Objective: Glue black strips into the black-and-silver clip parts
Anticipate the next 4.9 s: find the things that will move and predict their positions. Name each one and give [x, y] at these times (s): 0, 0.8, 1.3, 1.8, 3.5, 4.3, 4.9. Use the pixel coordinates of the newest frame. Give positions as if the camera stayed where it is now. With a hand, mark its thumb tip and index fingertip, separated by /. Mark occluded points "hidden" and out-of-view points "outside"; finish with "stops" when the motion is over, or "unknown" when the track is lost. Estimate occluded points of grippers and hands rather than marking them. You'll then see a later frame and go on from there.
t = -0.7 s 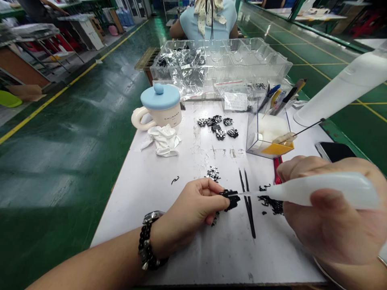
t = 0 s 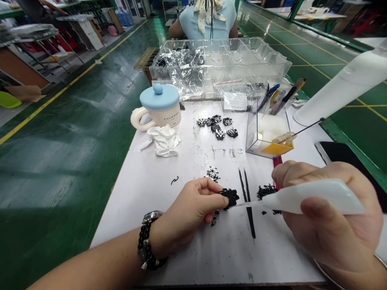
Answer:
translucent white glue bottle: [311, 197] [233, 156] stops
thin black pick-up stick: [305, 129] [305, 129] [303, 131] [280, 180] hidden hidden [268, 186]
right hand: [304, 199]/[307, 196] [255, 151]/[272, 145] [308, 125]/[324, 110] [287, 176]/[340, 172] unknown

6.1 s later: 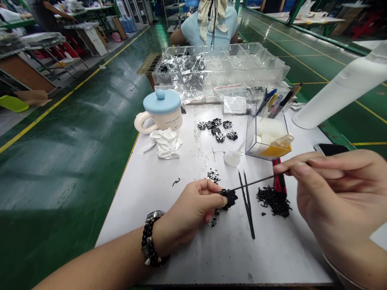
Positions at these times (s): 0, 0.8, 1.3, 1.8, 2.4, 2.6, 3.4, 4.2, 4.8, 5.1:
thin black pick-up stick: [266, 178] [264, 180] [282, 156] [300, 134] stops
black-and-silver clip part: [228, 198] [228, 199] [228, 198] [227, 197] [230, 202] [233, 202] [233, 203] [233, 204] [228, 192] [228, 193]
left hand: [228, 201]/[219, 193] [228, 202]/[220, 194] [229, 203]/[220, 196] [229, 202]/[219, 196] [220, 210]/[232, 201] [218, 209]/[233, 202] [220, 209]/[234, 202] [221, 210]/[235, 203] [229, 193]/[225, 187] [230, 195]/[225, 189]
right hand: [290, 169]/[318, 169] [281, 174]/[307, 172] unknown

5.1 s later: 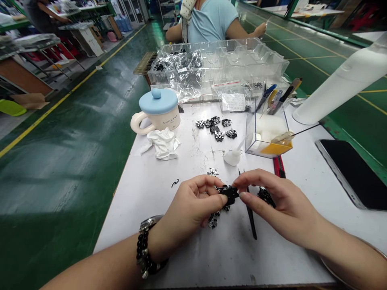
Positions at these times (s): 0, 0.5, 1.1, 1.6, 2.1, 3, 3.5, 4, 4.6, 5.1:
black-and-silver clip part: [229, 194] [229, 195] [233, 202] [233, 202] [234, 202] [238, 208] [243, 211] [239, 211] [241, 202] [238, 192]
left hand: [230, 196]/[225, 190] [229, 202]/[227, 194] [219, 209]/[234, 202] [221, 207]/[235, 200] [221, 207]/[237, 199] [220, 214]/[242, 191] [243, 226]/[239, 202] [241, 223]/[242, 210] [229, 198]/[229, 198] [230, 205]/[232, 188]
right hand: [241, 194]/[236, 187] [242, 194]/[236, 186] [241, 198]/[234, 191] [242, 198]/[234, 190] [243, 200]/[235, 191] [249, 215]/[251, 208] [270, 228]/[258, 243] [267, 221]/[246, 234] [252, 208]/[254, 194] [245, 184]/[237, 186]

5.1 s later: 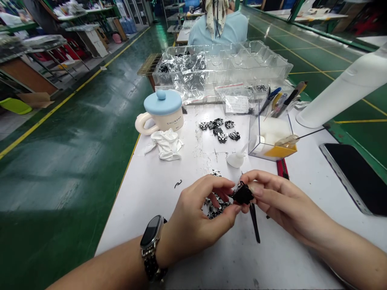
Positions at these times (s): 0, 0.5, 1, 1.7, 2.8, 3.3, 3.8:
black-and-silver clip part: [242, 194] [235, 193] [237, 204] [236, 202] hidden hidden hidden
black-and-silver clip part: [222, 138] [222, 138] [222, 138] [222, 138] [222, 138] [220, 132] [218, 156]
left hand: [234, 207]/[237, 190] [224, 204]/[233, 189] [232, 215]/[245, 201] [230, 209]/[241, 198] [217, 182]/[218, 174] [226, 146]/[227, 136] [219, 164]/[211, 156]
right hand: [250, 187]/[242, 189] [238, 198]/[229, 192] [236, 209]/[220, 195] [246, 207]/[242, 201] unknown

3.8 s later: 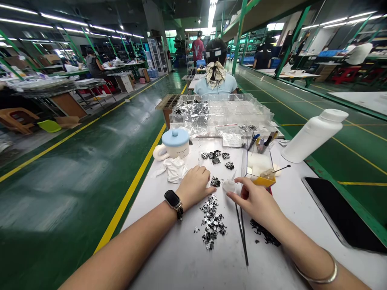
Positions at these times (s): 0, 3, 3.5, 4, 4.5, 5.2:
translucent white glue bottle: [229, 186] hidden hidden [288, 193] [229, 185] [229, 184]
black-and-silver clip part: [215, 182] [232, 213] [232, 213] [231, 211] [216, 190] [214, 187]
left hand: [216, 188]/[210, 182] [239, 230]/[232, 206] [239, 229]/[232, 205] [238, 226]/[231, 205] [222, 200]/[217, 184] [218, 195]/[216, 180]

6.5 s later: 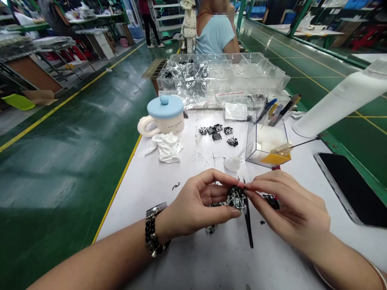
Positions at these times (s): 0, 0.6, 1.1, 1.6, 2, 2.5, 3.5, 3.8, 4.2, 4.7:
tiny black-and-silver piece: [245, 189] [245, 189] [247, 190] [262, 190] [260, 187] [252, 188] [259, 196] [251, 202] [248, 205] [245, 203]
left hand: [241, 216]/[239, 187] [242, 216]/[237, 188] [242, 219]/[238, 188] [240, 217]/[240, 186] [240, 221]/[240, 187] [237, 228]/[235, 189] [241, 222]/[240, 190] stops
right hand: [253, 192]/[249, 188] [250, 193]/[248, 188] [250, 193]/[249, 190] [258, 196]/[262, 188] [256, 193]/[259, 186] [249, 192]/[252, 189] [257, 200]/[258, 191] [250, 205]/[249, 200] [247, 210]/[250, 204] [244, 204]/[246, 202]

